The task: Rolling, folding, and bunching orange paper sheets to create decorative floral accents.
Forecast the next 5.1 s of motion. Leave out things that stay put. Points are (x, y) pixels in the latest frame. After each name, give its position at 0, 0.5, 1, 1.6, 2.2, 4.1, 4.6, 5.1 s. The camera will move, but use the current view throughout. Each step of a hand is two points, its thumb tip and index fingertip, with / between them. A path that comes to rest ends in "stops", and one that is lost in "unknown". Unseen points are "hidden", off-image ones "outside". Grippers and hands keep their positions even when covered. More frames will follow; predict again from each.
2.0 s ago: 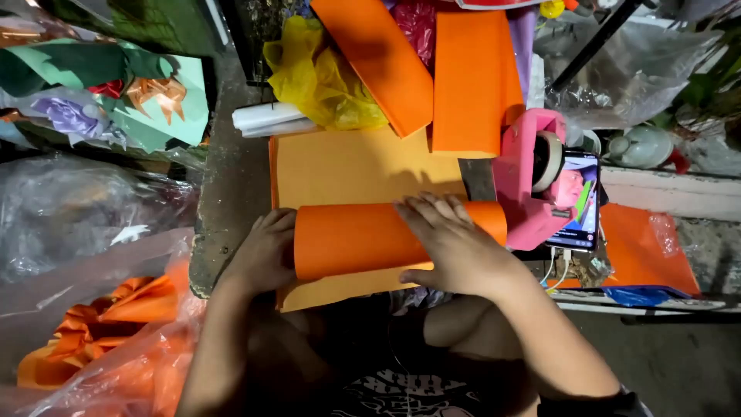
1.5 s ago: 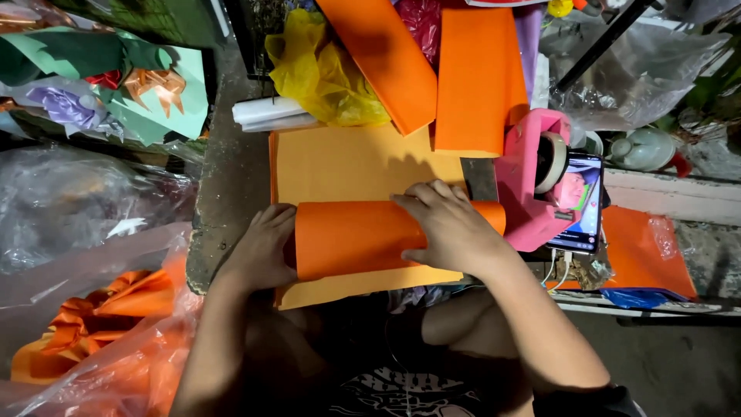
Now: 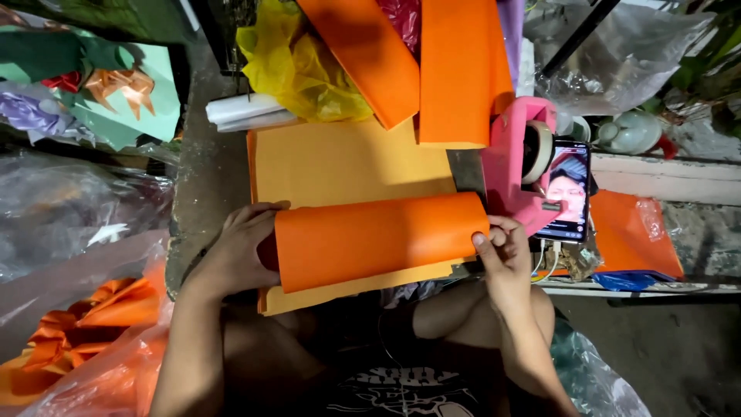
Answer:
left hand: (296, 276)/(296, 221) (294, 257)/(293, 219) (291, 272)/(295, 222) (299, 266)/(296, 227) (236, 220)/(250, 210) (353, 251)/(354, 228) stops
right hand: (479, 236)/(489, 218) (480, 240)/(490, 219) (401, 282)/(397, 205) (387, 251)/(382, 217) (386, 237)/(387, 231) unknown

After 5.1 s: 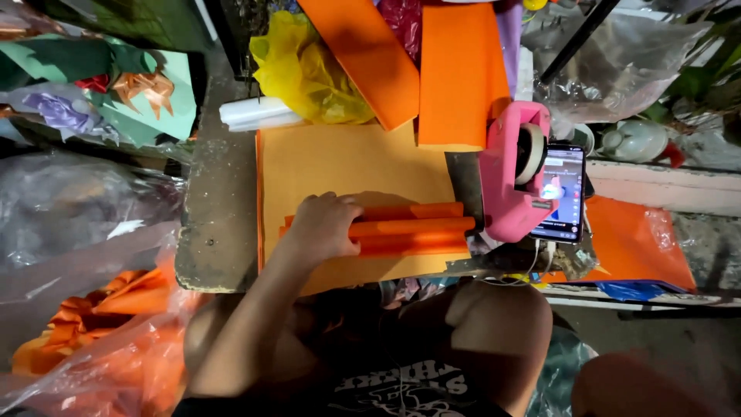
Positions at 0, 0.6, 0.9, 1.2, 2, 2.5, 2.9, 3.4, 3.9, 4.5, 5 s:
orange paper sheet: (377, 229) (376, 227) (371, 229) (369, 229) (366, 231) (375, 228) (382, 226) (398, 261) (407, 287) (402, 280) (374, 226)
left hand: (354, 245)/(353, 226) (350, 248)/(349, 229) (347, 244)/(347, 229) (329, 249)/(322, 237) (262, 248)/(261, 216) (342, 240)/(346, 230) (357, 250)/(350, 226) (289, 255)/(313, 224) (308, 292)/(320, 256) (315, 299)/(318, 264) (288, 245)/(293, 233)
right hand: (530, 396)/(546, 323) (399, 238)/(388, 217) (394, 239)/(389, 232) (391, 241)/(383, 225) (377, 237)/(374, 226) (393, 244)/(389, 230) (414, 242)/(410, 228) (449, 258)/(436, 246) (466, 300)/(458, 276) (462, 291)/(452, 269) (413, 266)/(431, 230)

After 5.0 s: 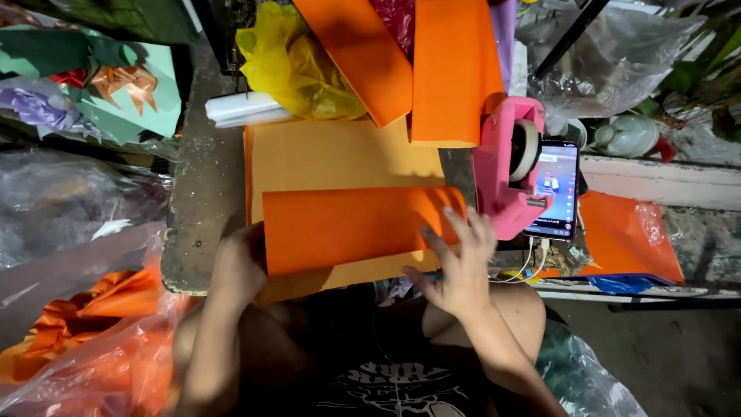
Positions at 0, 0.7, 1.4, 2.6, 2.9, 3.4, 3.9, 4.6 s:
left hand: (275, 246)/(281, 233) (259, 239)/(255, 224) (293, 242)/(298, 229) (275, 247)/(282, 230) (235, 205)/(245, 199) (324, 233)/(319, 227) (320, 231)/(314, 225) (319, 226)/(313, 223)
right hand: (403, 267)/(421, 230) (445, 236)/(466, 218) (453, 229)/(464, 211) (359, 235)/(381, 221) (362, 233)/(375, 223) (379, 232)/(372, 222) (372, 234)/(367, 214) (379, 218)/(372, 201)

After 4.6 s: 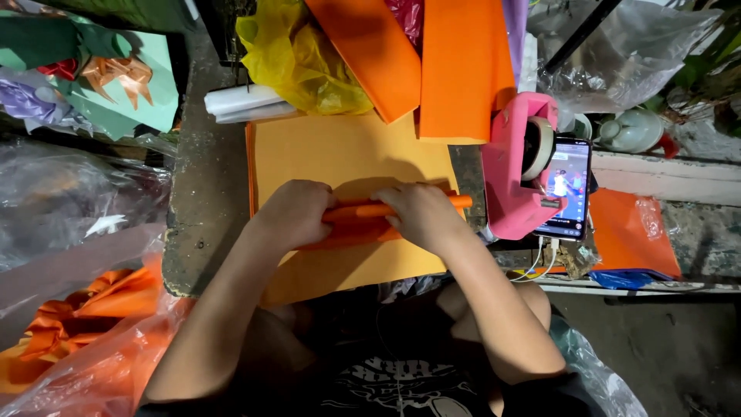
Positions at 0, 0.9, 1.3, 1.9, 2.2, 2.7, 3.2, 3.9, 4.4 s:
left hand: (327, 226)/(320, 223) (329, 228)/(334, 219) (329, 229)/(333, 218) (366, 273)/(348, 220) (361, 278)/(339, 226) (324, 250)/(318, 226) (291, 238)/(300, 186) (289, 239)/(290, 184) (321, 222)/(320, 227)
right hand: (388, 217)/(380, 200) (384, 214)/(394, 201) (391, 191)/(398, 193) (400, 195)/(404, 195) (399, 197)/(404, 195) (401, 194)/(405, 194) (403, 193)/(405, 192) (404, 221)/(398, 205) (408, 222)/(393, 197)

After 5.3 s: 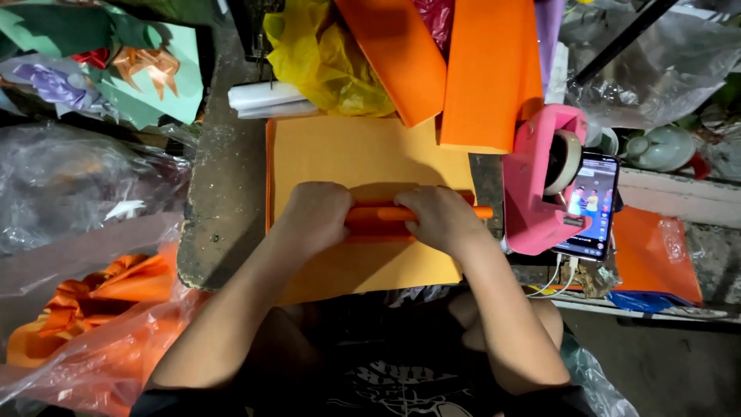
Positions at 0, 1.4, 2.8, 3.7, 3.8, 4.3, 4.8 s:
orange paper sheet: (391, 217) (377, 222) (395, 216) (398, 218) stops
left hand: (337, 225)/(333, 222) (345, 238)/(332, 230) (325, 249)/(318, 234) (323, 241)/(319, 234) (321, 244)/(315, 235) (323, 242)/(320, 230) (322, 238)/(318, 226)
right hand: (409, 222)/(401, 206) (406, 195)/(409, 194) (331, 249)/(345, 226) (331, 250)/(344, 226) (329, 252)/(343, 226) (336, 236)/(342, 228) (332, 216)/(339, 224)

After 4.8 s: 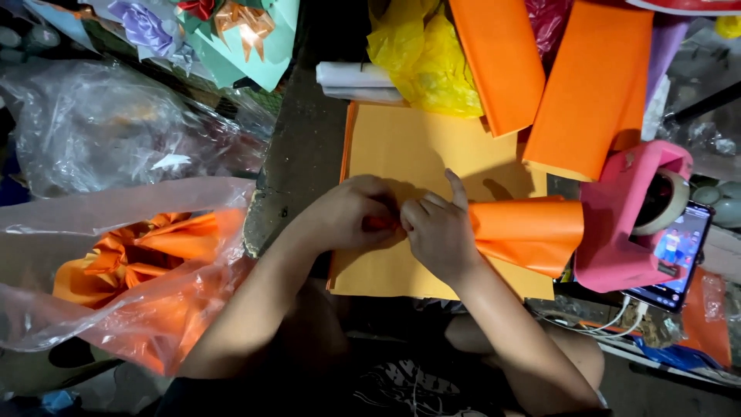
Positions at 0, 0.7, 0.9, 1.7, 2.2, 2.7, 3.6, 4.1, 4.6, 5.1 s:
orange paper sheet: (486, 232) (592, 365) outside outside outside outside (734, 308) outside outside outside
left hand: (397, 236)/(394, 223) (545, 393)/(544, 375) outside outside outside outside outside (620, 289)/(609, 292) (717, 257)/(705, 226) (622, 264)/(628, 216)
right hand: (407, 215)/(415, 225) (584, 362)/(633, 404) (580, 413)/outside outside outside outside outside outside outside outside

